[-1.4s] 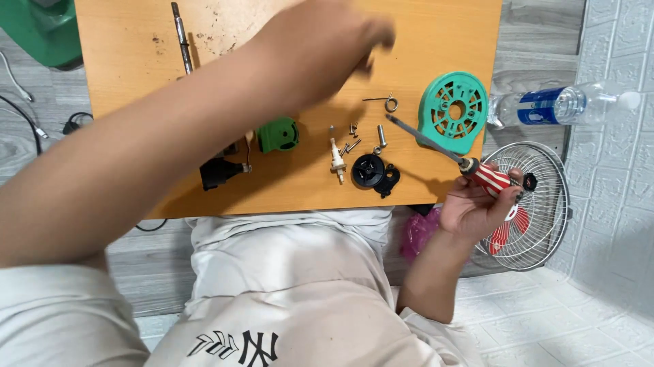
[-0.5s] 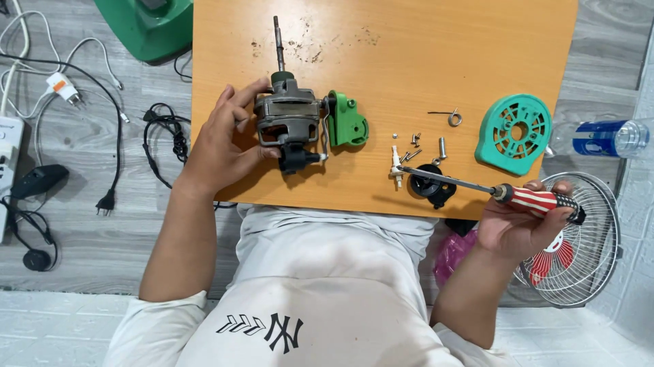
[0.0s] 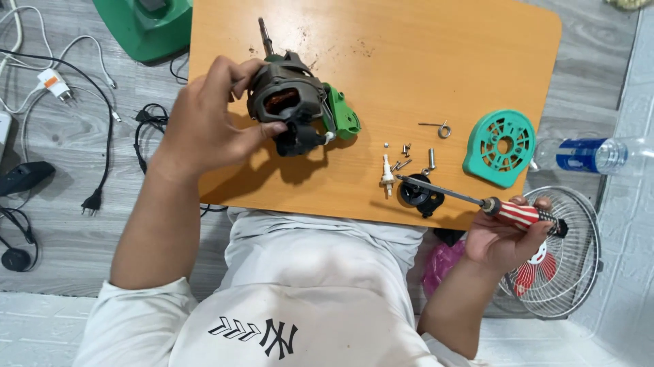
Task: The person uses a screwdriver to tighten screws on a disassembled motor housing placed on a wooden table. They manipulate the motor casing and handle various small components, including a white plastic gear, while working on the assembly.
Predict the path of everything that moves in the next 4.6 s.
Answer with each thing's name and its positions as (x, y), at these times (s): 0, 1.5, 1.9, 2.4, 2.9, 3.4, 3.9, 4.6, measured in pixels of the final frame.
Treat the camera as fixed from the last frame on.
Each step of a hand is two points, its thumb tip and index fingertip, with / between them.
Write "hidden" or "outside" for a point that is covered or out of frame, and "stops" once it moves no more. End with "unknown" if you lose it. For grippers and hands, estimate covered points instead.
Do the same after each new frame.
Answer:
gray fan motor with green bracket: (285, 95) (362, 101) (345, 133) (356, 86) (345, 83) stops
screwdriver with stars-and-stripes handle: (484, 204) (465, 195) (462, 196) (464, 196) (435, 198) (434, 200) (434, 202) (429, 202)
left hand: (279, 127)/(248, 83) (350, 114)/(371, 67) (364, 111)/(386, 70) (350, 77)/(350, 77) (337, 187)/(338, 182) (328, 183)/(335, 179) (329, 182)/(336, 179) (333, 185)/(338, 184)
right hand: (547, 225)/(546, 204) (533, 216)/(533, 195) (530, 212)/(529, 194) (531, 216)/(530, 197) (511, 213)/(513, 198) (509, 214)/(519, 202) (507, 213)/(517, 201) (502, 205)/(505, 194)

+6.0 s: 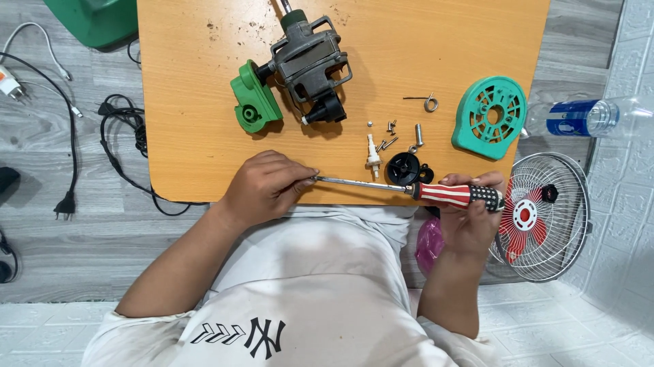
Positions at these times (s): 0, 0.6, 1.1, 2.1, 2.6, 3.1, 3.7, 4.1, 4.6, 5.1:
gray fan motor with green bracket: (308, 63) (308, 63) (308, 63) (303, 100) stops
screwdriver with stars-and-stripes handle: (411, 190) (394, 190) (401, 181) (418, 176) (417, 167) stops
long silver screw: (315, 178) (298, 164) (306, 144) (323, 144) (321, 134) (322, 136) stops
left hand: (311, 176)/(315, 172) (312, 176)/(309, 145) (280, 141)/(233, 72) (316, 181)/(275, 143) (307, 147)/(283, 127) (304, 144)/(284, 128) (306, 144)/(284, 128) (310, 145)/(294, 128) (319, 137)/(322, 126) (316, 132)/(315, 135)
right hand: (485, 199)/(480, 181) (452, 206)/(456, 191) (465, 200)/(462, 186) (487, 191)/(484, 178) (484, 180)/(483, 168) stops

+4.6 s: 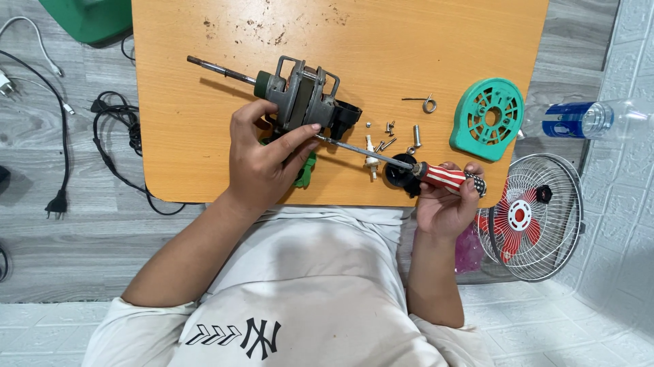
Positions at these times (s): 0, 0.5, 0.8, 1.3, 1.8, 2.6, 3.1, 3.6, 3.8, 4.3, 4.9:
screwdriver with stars-and-stripes handle: (411, 167) (412, 165) (410, 166) (409, 166) (404, 166) (401, 158) (406, 149) (406, 149) (405, 151) (407, 152) (412, 153)
long silver screw: (320, 138) (320, 137) (318, 139) (317, 136) (308, 135) (300, 133) (307, 132) (305, 132) (305, 131) (309, 136) (311, 135)
left hand: (315, 135)/(318, 124) (312, 130)/(311, 133) (308, 129)/(309, 135) (305, 129)/(307, 133) (304, 136)/(298, 123) (302, 135)/(286, 115) (300, 134)/(295, 116) (302, 133)/(292, 113) (300, 132)/(289, 113) (298, 133)/(290, 114) (297, 134)/(291, 135)
right hand: (478, 180)/(471, 169) (479, 179)/(472, 167) (477, 176)/(472, 166) (477, 181)/(471, 169) (486, 192)/(481, 174) (484, 186)/(485, 162) (492, 176)/(496, 141) (484, 166)/(502, 142) (486, 169)/(490, 149) (489, 175)/(491, 150) (483, 171)/(511, 151)

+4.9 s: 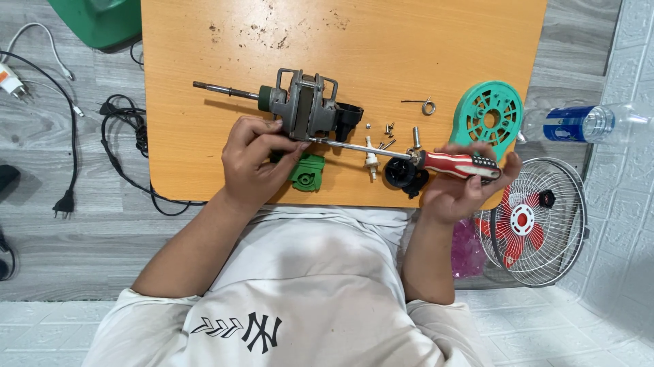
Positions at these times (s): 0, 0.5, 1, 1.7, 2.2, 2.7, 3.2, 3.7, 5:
left hand: (298, 138)/(293, 139) (297, 138)/(289, 145) (300, 138)/(289, 131) (303, 138)/(290, 119) (302, 139)/(281, 111) (303, 134)/(277, 100) (306, 137)/(281, 103) (310, 141)/(290, 108) (310, 141)/(291, 109)
right hand: (480, 175)/(509, 155) (487, 172)/(496, 157) (492, 175)/(491, 152) (484, 172)/(493, 150) (488, 177)/(492, 152) (475, 171)/(496, 150) (474, 172)/(499, 153) (483, 173)/(493, 157) (493, 175)/(490, 157)

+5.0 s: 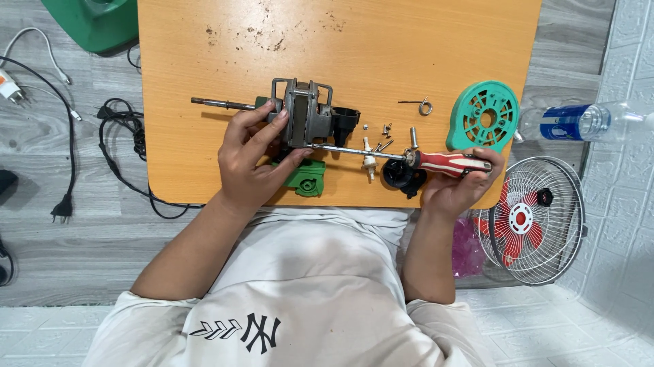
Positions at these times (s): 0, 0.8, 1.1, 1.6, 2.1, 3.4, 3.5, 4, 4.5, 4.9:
screwdriver with stars-and-stripes handle: (406, 158) (407, 158) (410, 157) (412, 160) (412, 159) (409, 161) (409, 158) (414, 151) (418, 149) (418, 147)
left hand: (306, 142)/(286, 110) (305, 142)/(287, 111) (303, 143)/(292, 113) (305, 145)/(292, 118) (307, 148)/(295, 121) (305, 148)/(295, 88) (306, 149)/(294, 89) (305, 153)/(293, 83) (308, 157)/(296, 86) (314, 154)/(300, 84)
right hand: (489, 173)/(486, 155) (486, 170)/(491, 151) (478, 168)/(496, 151) (489, 171)/(500, 153) (496, 174)/(497, 151) (481, 178)/(497, 151) (483, 176)/(501, 146) (485, 162)/(518, 135) (489, 159)/(528, 128) (493, 152)/(517, 127)

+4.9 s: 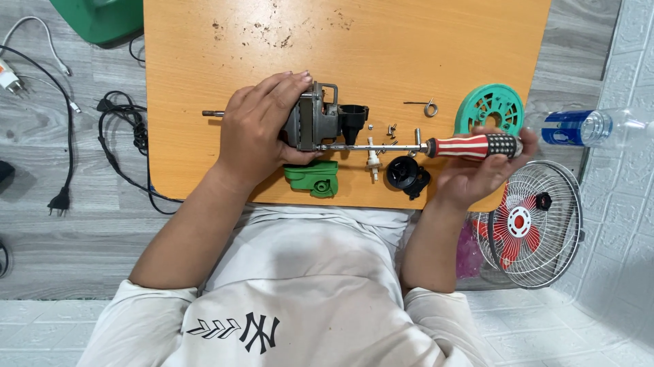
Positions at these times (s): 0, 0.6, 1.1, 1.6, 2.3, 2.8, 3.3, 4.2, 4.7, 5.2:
right hand: (500, 156)/(525, 131) (504, 159)/(528, 126) (499, 161)/(527, 129) (499, 166)/(534, 139) (500, 160)/(526, 131) (499, 155)/(516, 132) (499, 156)/(513, 130) (503, 156)/(512, 134) (498, 159)/(514, 136) (503, 162)/(506, 136)

